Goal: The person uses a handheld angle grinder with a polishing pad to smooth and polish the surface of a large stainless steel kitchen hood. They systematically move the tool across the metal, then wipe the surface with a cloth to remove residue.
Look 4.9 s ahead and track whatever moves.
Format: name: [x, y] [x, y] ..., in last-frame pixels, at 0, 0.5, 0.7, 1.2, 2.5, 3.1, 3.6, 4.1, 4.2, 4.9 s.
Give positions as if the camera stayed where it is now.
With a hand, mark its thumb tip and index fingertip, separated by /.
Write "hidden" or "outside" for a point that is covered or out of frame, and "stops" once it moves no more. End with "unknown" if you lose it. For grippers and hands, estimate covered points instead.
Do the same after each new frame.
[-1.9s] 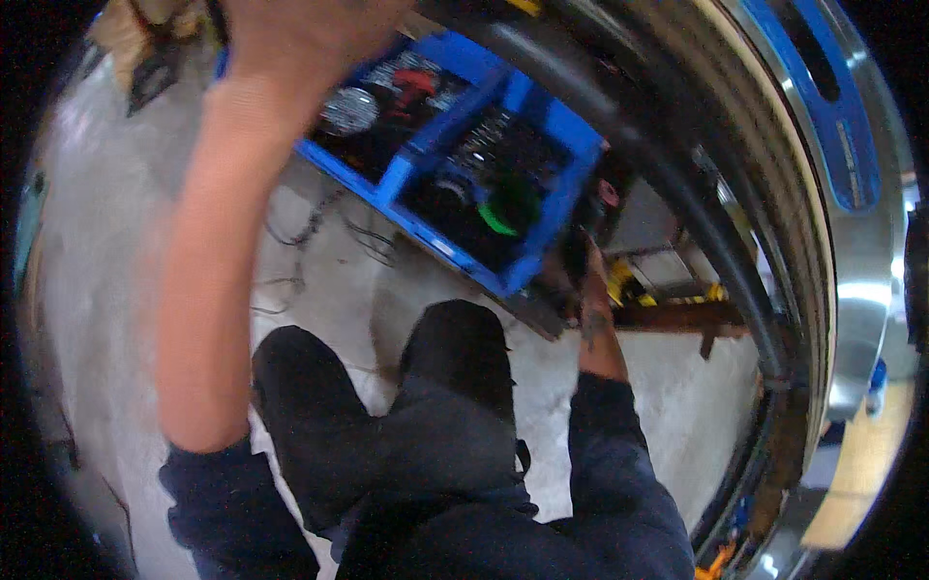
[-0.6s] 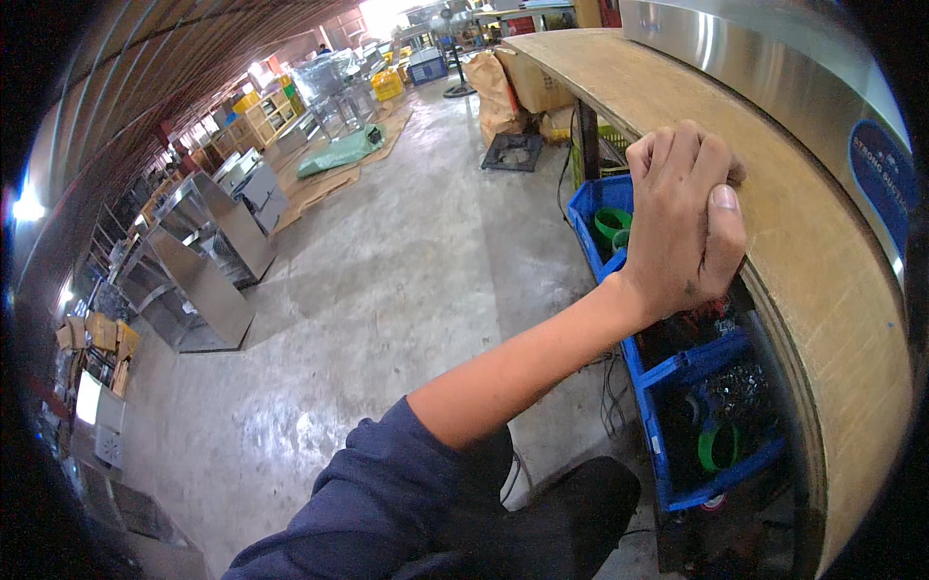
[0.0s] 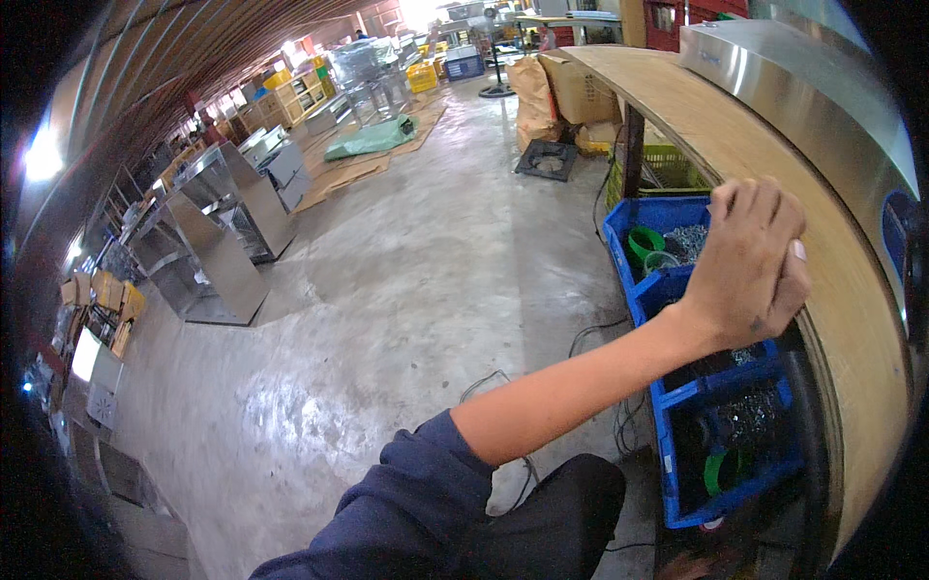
black power cord: [621, 406] [621, 406] [621, 406] [621, 406] [596, 382] [630, 387] [607, 376] stops
left hand: [797, 261]/[790, 229] [602, 377]/[607, 338] [507, 407]/[506, 375] [516, 411]/[517, 380] [502, 429]/[510, 401] [449, 466]/[457, 426] [469, 450]/[478, 421] [484, 446]/[497, 419] [502, 416]/[516, 397] [527, 334]/[582, 340]
right hand: [725, 521]/[726, 519] [547, 471]/[548, 450] [516, 464]/[509, 444] [526, 467]/[522, 453] [608, 453]/[616, 436] [633, 390]/[640, 374] [581, 443]/[581, 425] [593, 441]/[597, 428] [550, 450]/[555, 439] [480, 404]/[479, 364]

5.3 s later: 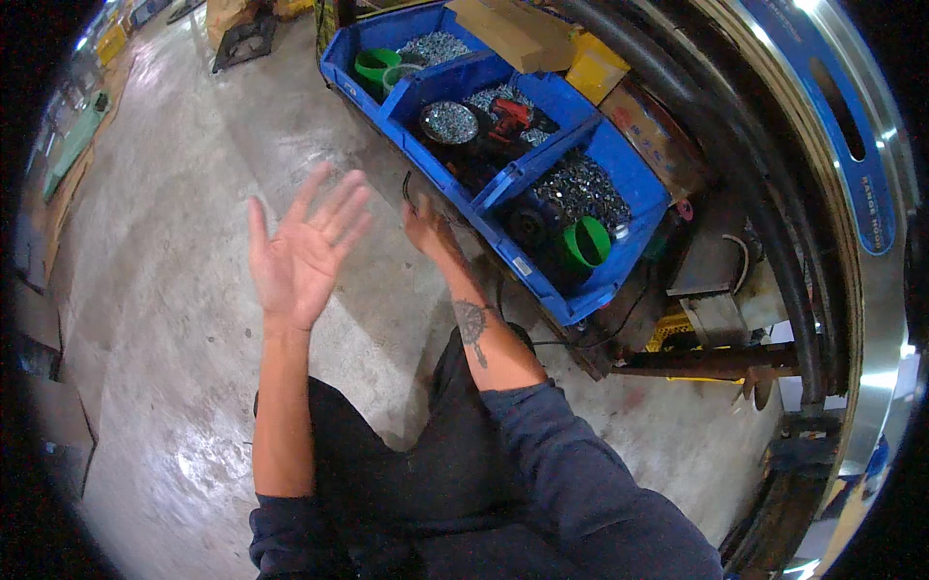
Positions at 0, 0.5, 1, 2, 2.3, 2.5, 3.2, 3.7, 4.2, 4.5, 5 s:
small open can with red label: hidden hidden hidden [617, 355] [614, 353] [614, 353] [603, 375] [615, 422] hidden hidden hidden
left hand: [252, 197]/[331, 170] [221, 214]/[267, 178] [228, 199]/[268, 171] [263, 186]/[314, 170] [263, 185]/[317, 171] [263, 186]/[317, 172] [358, 284]/[367, 288] [488, 512]/[460, 438] unknown
right hand: [388, 212]/[397, 201] [355, 269]/[366, 264] [581, 335]/[582, 328] [610, 361]/[611, 345] [609, 360]/[615, 348] [608, 364]/[614, 351] [604, 394]/[609, 359] [618, 456]/[610, 394] unknown

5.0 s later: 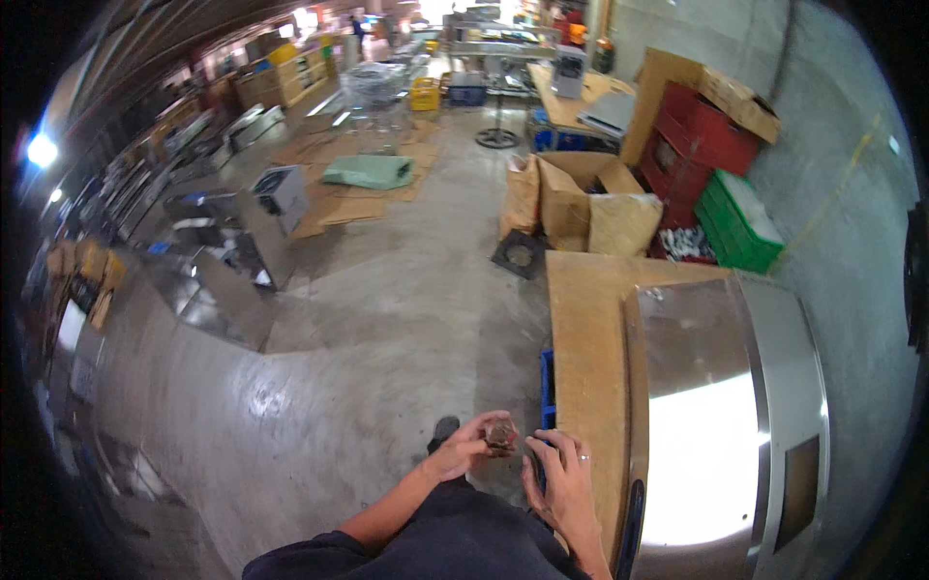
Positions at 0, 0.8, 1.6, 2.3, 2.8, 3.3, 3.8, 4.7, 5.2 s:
small open can with red label: [498, 436] [558, 306] [574, 289] [533, 279] [497, 237] [502, 248] [490, 242] [494, 235] [536, 261]
large stainless steel kitchen hood: [733, 449] [733, 449] [733, 449] [750, 382] [703, 435] [707, 417] [707, 427] [704, 432] [717, 482]
left hand: [488, 447]/[503, 415] [544, 313]/[568, 296] [569, 295]/[576, 275] [523, 287]/[534, 268] [489, 243]/[505, 229] [492, 252]/[509, 241] [482, 245]/[495, 235] [481, 234]/[503, 230] [513, 254]/[554, 251]
right hand: [525, 465]/[530, 439] [700, 464]/[723, 464] [710, 265]/[719, 255] [751, 329]/[763, 331] [683, 329]/[695, 328] [705, 263]/[706, 263] [586, 306]/[596, 318] [580, 301]/[585, 300] [637, 338]/[657, 328]

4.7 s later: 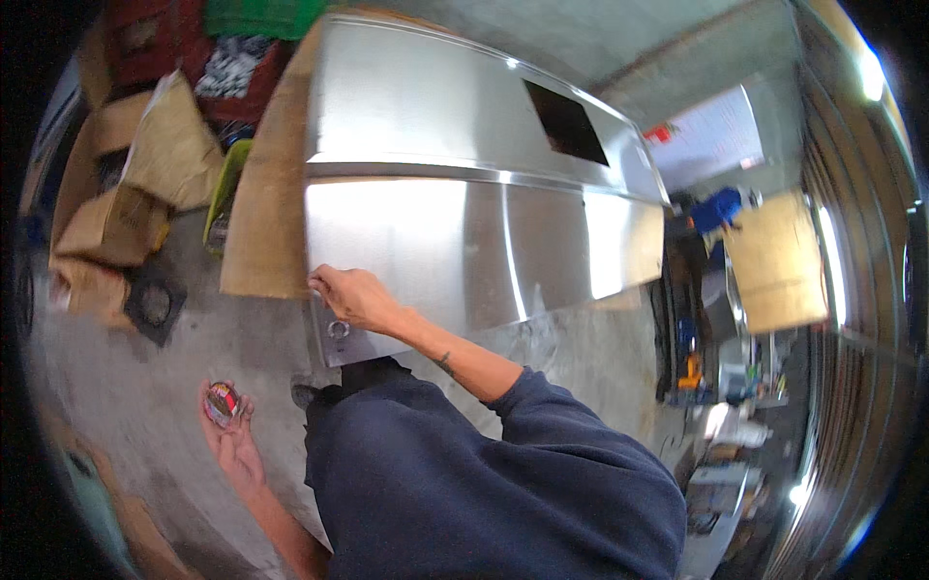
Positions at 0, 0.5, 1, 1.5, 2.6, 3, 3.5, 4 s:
small open can with red label: [222, 403] [316, 368] [442, 337] [408, 347] [534, 313] [574, 293] [554, 257] [563, 228]
large stainless steel kitchen hood: [486, 188] [523, 190] stops
left hand: [232, 428]/[204, 382] [322, 410]/[291, 332] [454, 374]/[418, 310] [428, 388]/[384, 308] [547, 339]/[520, 288] [586, 313]/[559, 269] [563, 275]/[542, 236] [577, 242]/[549, 207]
right hand: [325, 290]/[317, 278] [393, 232]/[387, 201] [517, 277]/[526, 259] [444, 315]/[448, 288] [607, 331]/[606, 327] [522, 294]/[526, 273] [605, 307]/[614, 306] [514, 246]/[518, 215]

